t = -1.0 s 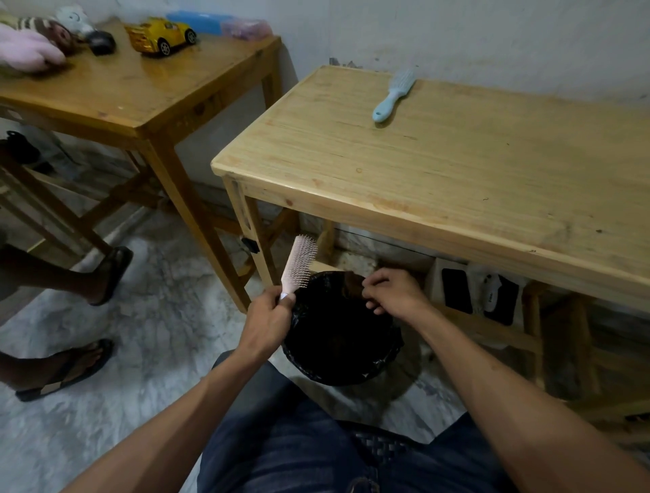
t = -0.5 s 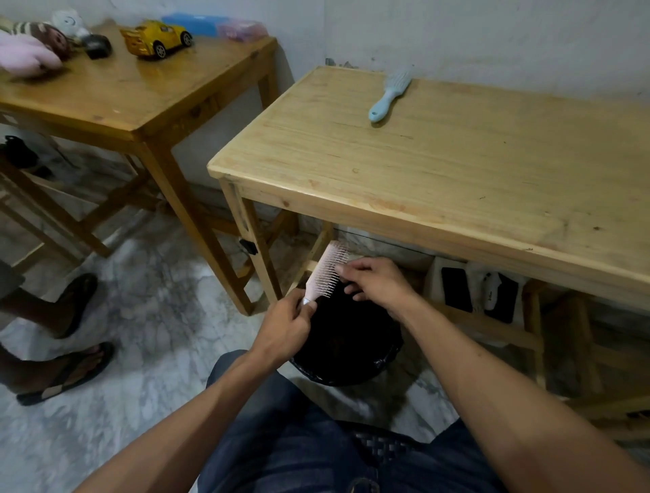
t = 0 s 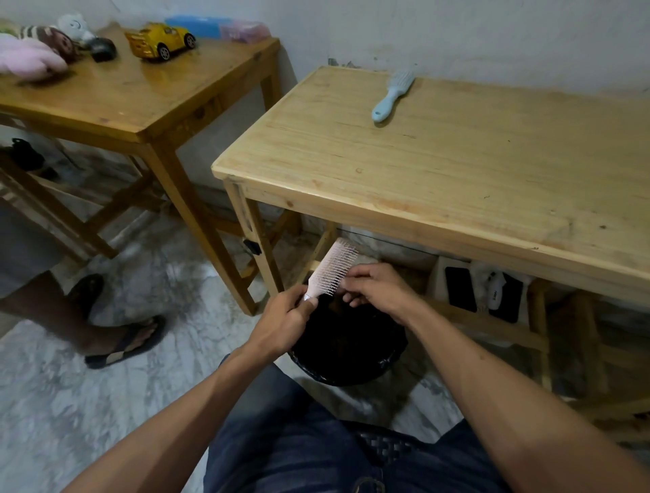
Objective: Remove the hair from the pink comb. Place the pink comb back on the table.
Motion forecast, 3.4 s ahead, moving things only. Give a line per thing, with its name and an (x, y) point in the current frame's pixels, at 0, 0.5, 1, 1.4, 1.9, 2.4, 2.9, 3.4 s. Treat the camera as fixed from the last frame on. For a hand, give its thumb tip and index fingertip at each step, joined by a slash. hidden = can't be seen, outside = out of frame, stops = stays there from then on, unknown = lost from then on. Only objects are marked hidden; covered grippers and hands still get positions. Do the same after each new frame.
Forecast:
pink comb: (325, 276) (302, 280) (321, 271) (308, 276) (316, 275) (281, 273) (366, 100) (437, 86)
left hand: (313, 296)/(319, 300) (294, 298)/(296, 304) (310, 290)/(309, 299) (297, 294)/(295, 293) (307, 300)/(305, 308) (292, 304)/(295, 297) (359, 166)/(358, 153) (421, 117)/(417, 124)
right hand: (340, 285)/(337, 282) (362, 266)/(355, 264) (341, 276)/(339, 278) (358, 283)/(349, 279) (329, 264)/(339, 250) (282, 234)/(296, 220) (385, 35)/(404, 38) (443, 86)/(446, 89)

